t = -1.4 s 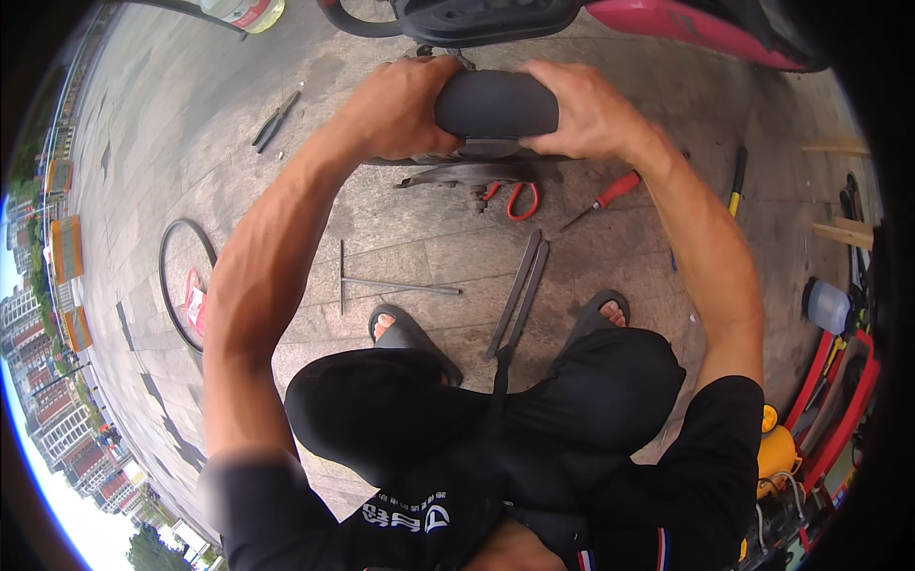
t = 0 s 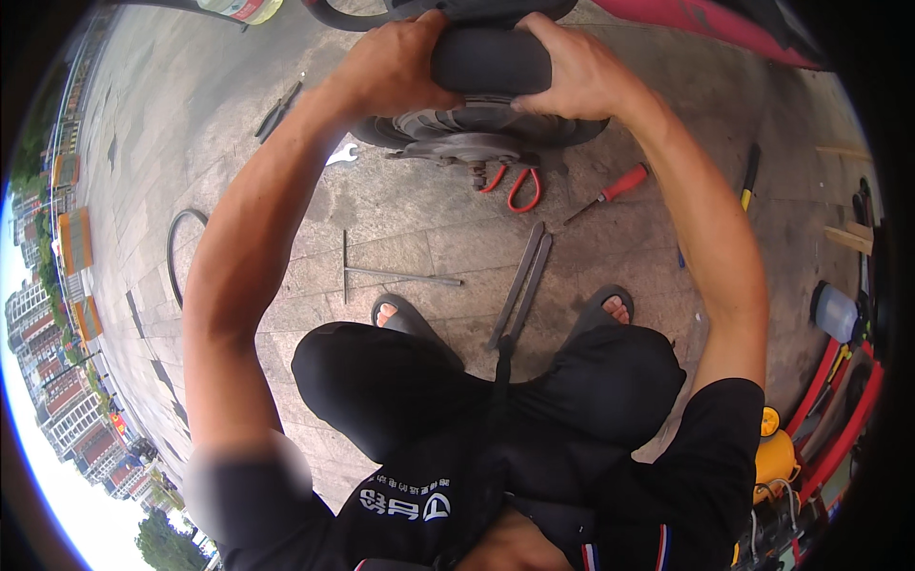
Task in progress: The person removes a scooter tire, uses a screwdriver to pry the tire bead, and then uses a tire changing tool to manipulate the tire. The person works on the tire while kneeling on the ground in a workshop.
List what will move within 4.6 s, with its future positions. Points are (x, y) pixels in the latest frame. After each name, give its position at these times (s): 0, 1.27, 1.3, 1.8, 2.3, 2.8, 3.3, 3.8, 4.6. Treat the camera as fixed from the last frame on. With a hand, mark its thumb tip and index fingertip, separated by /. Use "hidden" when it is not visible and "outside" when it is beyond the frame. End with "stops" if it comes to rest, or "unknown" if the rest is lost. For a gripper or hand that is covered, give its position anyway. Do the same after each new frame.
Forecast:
scooter wheel with black tire: (483, 94) (409, 132) (407, 131) (433, 105) (437, 117) (435, 126) stops
left hand: (440, 99)/(439, 37) (358, 129)/(382, 60) (356, 127)/(380, 59) (381, 89)/(372, 25) (356, 92)/(325, 31) (774, 381)/(745, 385) (812, 444)/(810, 415) (815, 288)/(803, 271) (775, 377)/(762, 377)
right hand: (522, 100)/(518, 33) (453, 141)/(464, 80) (451, 141)/(462, 79) (486, 107)/(496, 33) (638, 286)/(658, 268) unknown

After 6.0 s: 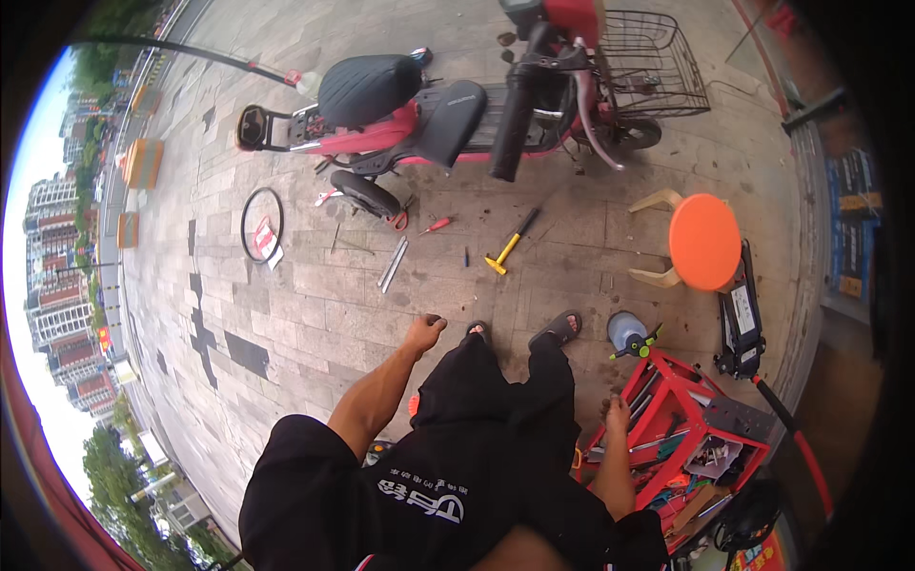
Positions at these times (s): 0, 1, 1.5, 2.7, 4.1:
left hand: (442, 323)/(439, 321) (272, 360)/(281, 363) (250, 335)/(258, 341) (217, 144)/(215, 152) outside
right hand: (614, 394)/(607, 397) (380, 276)/(391, 278) (255, 171)/(261, 169) (273, 27)/(276, 30) outside

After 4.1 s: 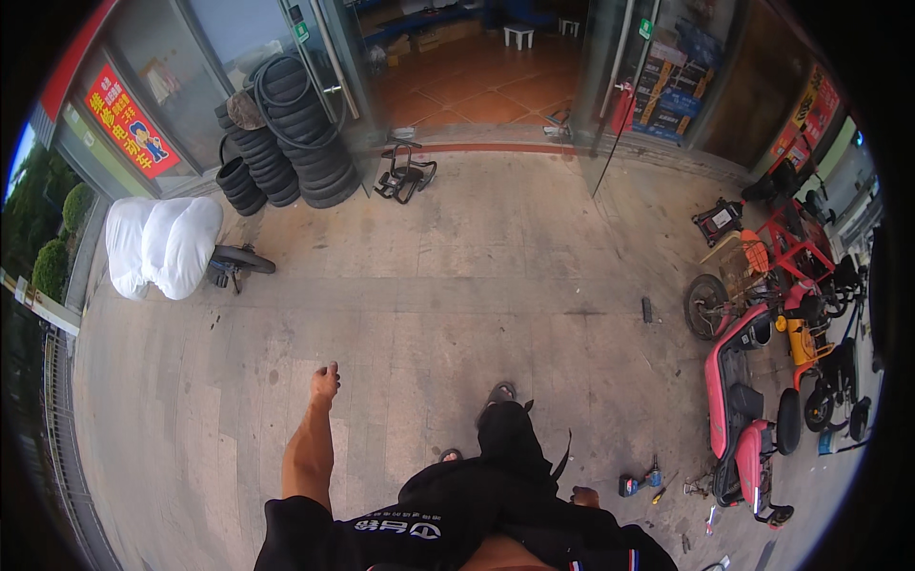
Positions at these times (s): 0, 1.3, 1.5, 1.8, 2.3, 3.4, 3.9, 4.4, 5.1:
ratchet tire bead breaker tool: hidden hidden hidden hidden hidden hidden hidden (477, 27) outside
left hand: (335, 364)/(338, 373) (455, 53)/(456, 61) (445, 73)/(446, 83) (427, 81)/(431, 88) (436, 17)/(434, 17) (454, 26)/(459, 28) (472, 21)/(477, 22) (486, 15)/(491, 16) (495, 5)/(487, 5)
right hand: (572, 486)/(571, 489) (552, 148)/(551, 151) (549, 73)/(549, 74) (531, 32)/(530, 33) (518, 57)/(518, 61) (470, 27)/(471, 27) (467, 27)/(466, 26) (483, 27)/(482, 27) outside

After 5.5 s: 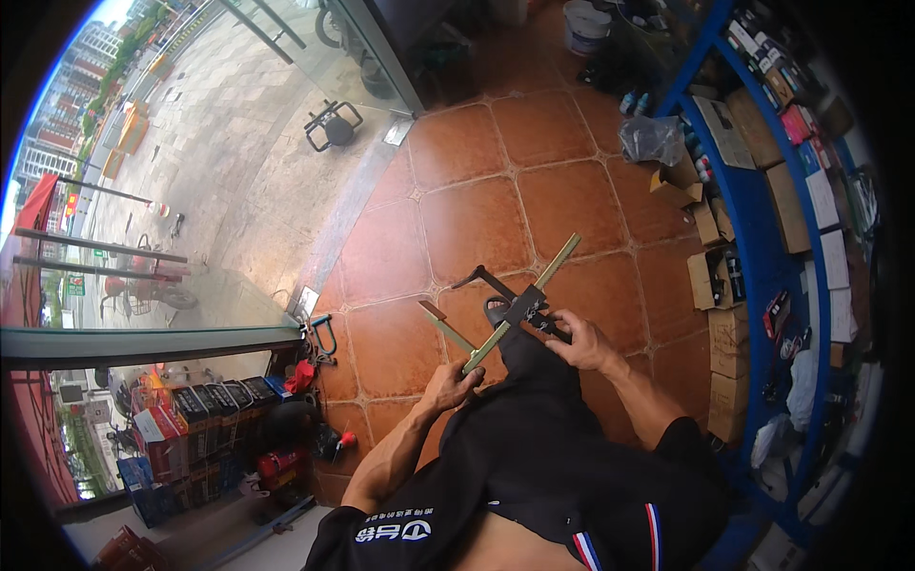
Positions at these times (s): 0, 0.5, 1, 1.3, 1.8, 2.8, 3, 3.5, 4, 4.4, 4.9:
ratchet tire bead breaker tool: (525, 307) (308, 251) (241, 176) (201, 173) (180, 160) (137, 181) (133, 188) (121, 218) (118, 244) (116, 252) (131, 262)
left hand: (481, 371)/(472, 375) (328, 305)/(338, 320) (239, 208)/(247, 220) (203, 193)/(210, 203) (179, 177)/(181, 185) (135, 190)/(138, 195) (132, 194)/(135, 198) (124, 217)/(127, 218) (119, 238)/(122, 237) (117, 241)/(119, 238) (133, 246)/(137, 243)
right hand: (548, 345)/(550, 316) (355, 215)/(363, 213) (268, 155)/(274, 155) (220, 142)/(227, 140) (190, 141)/(195, 141) (142, 162)/(145, 161) (137, 171)/(139, 170) (122, 201)/(124, 199) (114, 231)/(115, 230) (111, 249)/(111, 249) (123, 257)/(123, 257)

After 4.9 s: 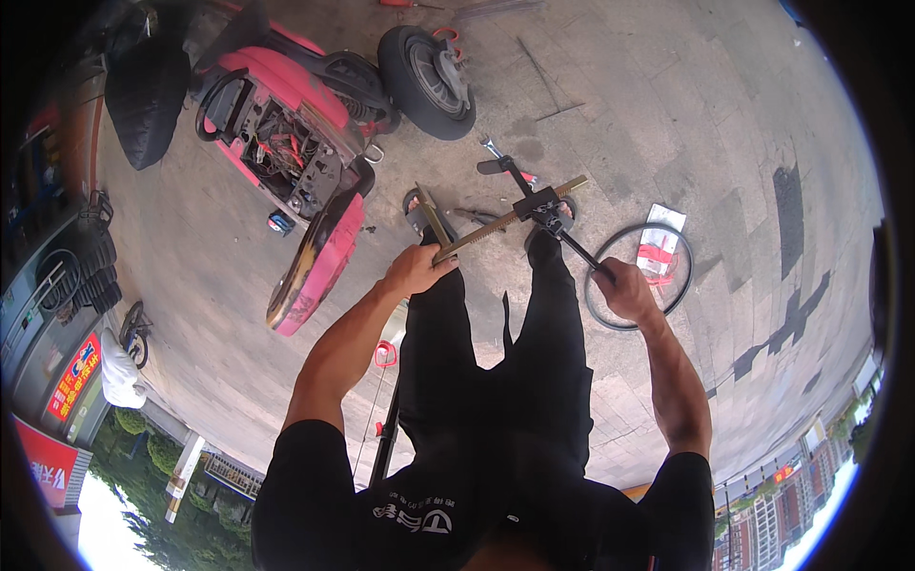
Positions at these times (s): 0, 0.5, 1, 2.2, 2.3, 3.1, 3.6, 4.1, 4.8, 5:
ratchet tire bead breaker tool: (536, 206) (518, 176) (502, 150) (502, 152) (502, 150) (494, 148) (491, 154) (488, 154) stops
left hand: (458, 263)/(439, 262) (457, 220)/(446, 215) (448, 186)/(433, 185) (446, 174)/(433, 173) (446, 173)/(433, 172) (447, 170)/(437, 166) (443, 172)/(433, 167) (437, 171)/(429, 166) stops
right hand: (595, 274)/(601, 275) (523, 255)/(530, 251) (529, 217)/(532, 212) (512, 222)/(517, 212) (508, 222)/(514, 211) (492, 222)/(498, 215) (479, 225)/(487, 216) (509, 225)/(513, 217) (483, 229)/(489, 220) (478, 233)/(485, 222)

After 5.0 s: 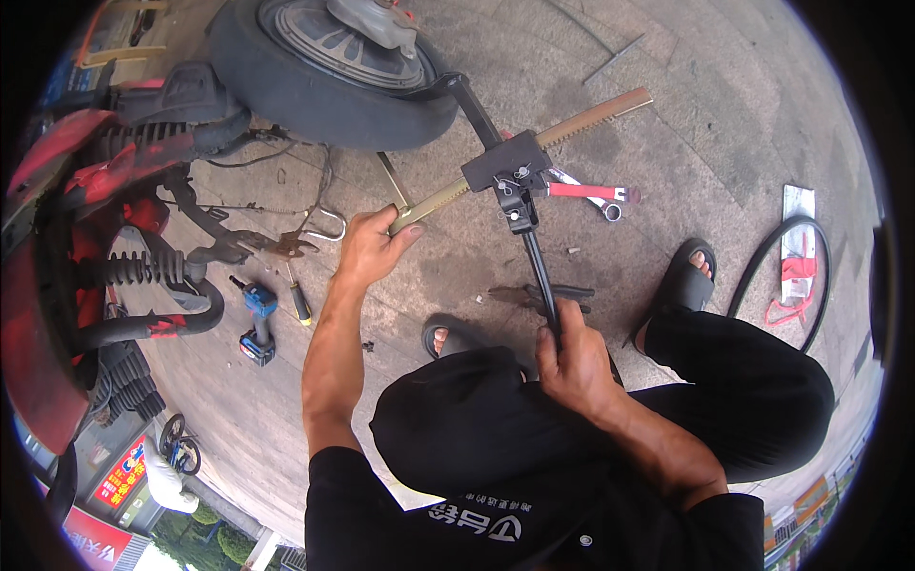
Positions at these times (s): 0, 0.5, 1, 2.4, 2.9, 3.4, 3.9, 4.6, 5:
ratchet tire bead breaker tool: (506, 164) (511, 158) (509, 159) (519, 131) (526, 124) (511, 145) (504, 148) (499, 167) (496, 168)
left hand: (423, 232)/(408, 223) (428, 227)/(416, 222) (425, 229)/(412, 223) (443, 205)/(422, 213) (458, 199)/(435, 211) (449, 205)/(424, 219) (444, 206)/(423, 217) (454, 213)/(431, 221) (450, 217)/(428, 217)
right hand: (536, 337)/(547, 309) (571, 347)/(580, 317) (586, 345)/(596, 316) (559, 309)/(569, 288) (511, 302)/(525, 280) (517, 312)/(528, 302) (574, 307)/(587, 297) (493, 306)/(500, 288) (574, 305)/(578, 290)

